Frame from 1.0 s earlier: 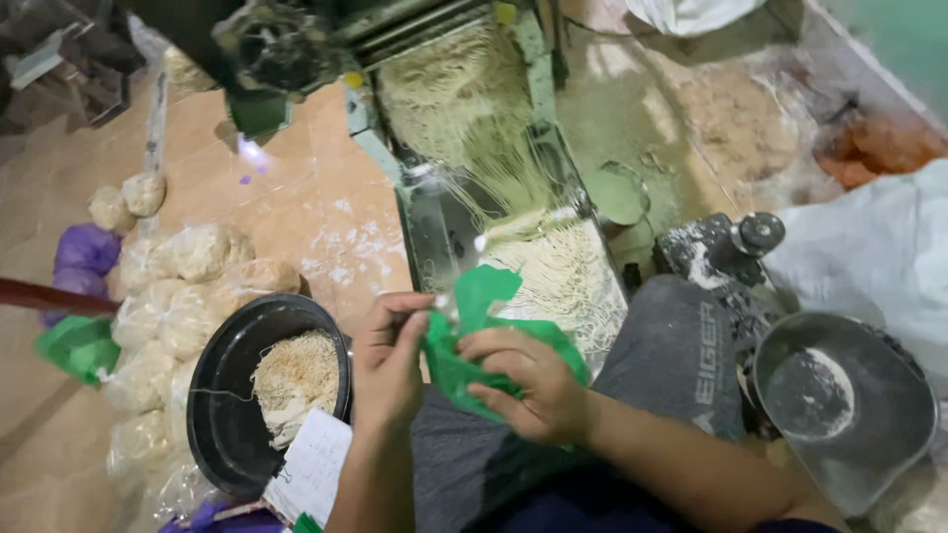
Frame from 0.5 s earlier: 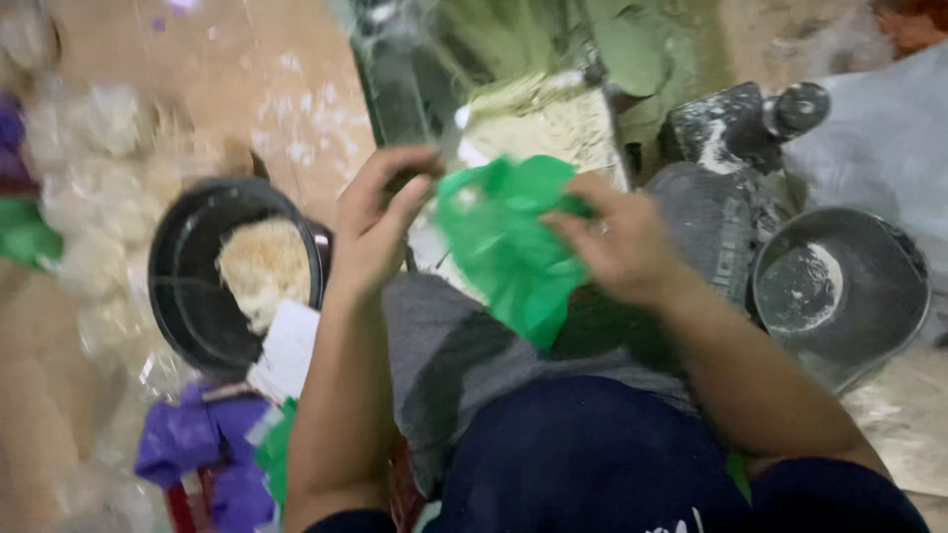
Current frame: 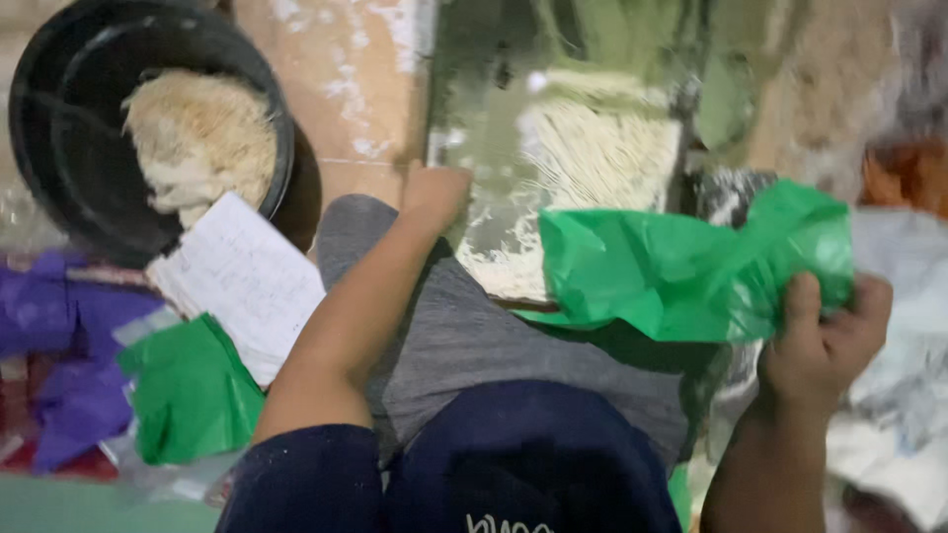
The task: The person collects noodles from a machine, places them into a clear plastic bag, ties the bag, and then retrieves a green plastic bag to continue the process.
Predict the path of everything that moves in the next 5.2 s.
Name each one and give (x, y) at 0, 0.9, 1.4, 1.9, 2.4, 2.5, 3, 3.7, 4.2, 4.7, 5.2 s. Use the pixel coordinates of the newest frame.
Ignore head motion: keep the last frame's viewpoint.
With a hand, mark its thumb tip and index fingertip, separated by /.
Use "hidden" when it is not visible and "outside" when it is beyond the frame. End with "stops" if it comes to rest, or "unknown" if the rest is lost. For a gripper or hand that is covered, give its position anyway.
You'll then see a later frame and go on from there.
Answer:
thin green plastic bag: (696, 274) (567, 236) (597, 278) (594, 229) (619, 262) (615, 281) (614, 300) (704, 348) (619, 348) (564, 315) (573, 313)
left hand: (459, 205)/(463, 203) (344, 261)/(295, 191) (500, 286)/(594, 229) (413, 179)/(423, 170) (519, 338)/(448, 93) (520, 378)/(397, 96) (303, 495)/(264, 21) (776, 430)/(772, 405) (690, 407)/(690, 378) (641, 241)/(647, 160) (623, 204)/(609, 163)
right hand: (810, 291)/(830, 308) (605, 244)/(630, 234) (614, 314)/(625, 289) (721, 230)/(720, 235) (654, 285)/(721, 244) (673, 281)/(711, 250) (687, 303)/(691, 262) (814, 336)/(879, 257) (646, 208)/(683, 191) (593, 246)/(595, 229) (668, 197)/(600, 197)

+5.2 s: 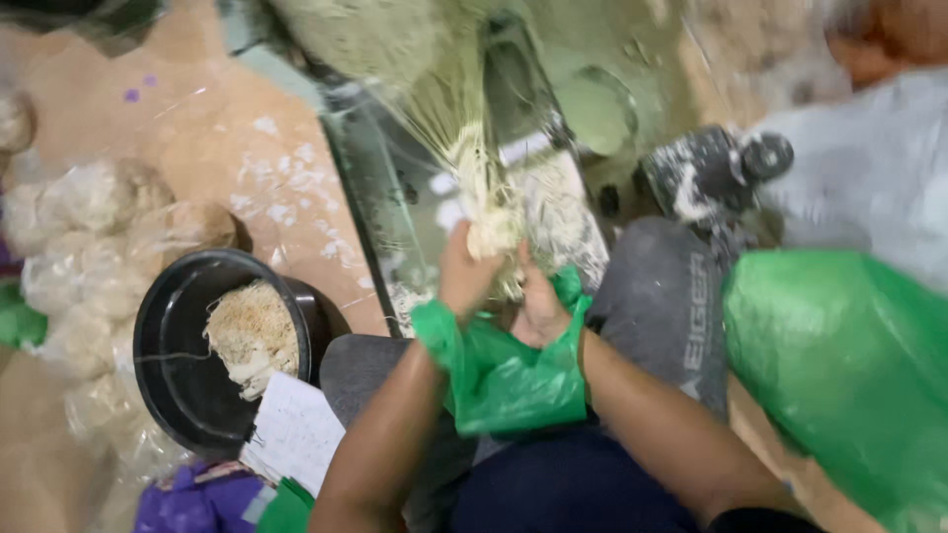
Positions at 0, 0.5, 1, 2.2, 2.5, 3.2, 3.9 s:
thin green plastic bag: (507, 378) (439, 426) (476, 402) (448, 397) (430, 404) (472, 377) (471, 354)
bunch of fresh noodles: (493, 230) (431, 347) (411, 278) (452, 323) (447, 295) (413, 313) (461, 281)
left hand: (508, 265)/(486, 236) (397, 437)/(388, 389) (346, 281)/(411, 298) (405, 430)/(410, 388) (404, 381)/(414, 319) (382, 271)/(405, 280) (404, 362)/(415, 331)
right hand: (528, 247)/(476, 274) (430, 238)/(430, 252) (354, 306)/(384, 336) (508, 217)/(500, 228) (409, 265)/(410, 257) (460, 450)/(432, 372) (525, 195)/(523, 211)

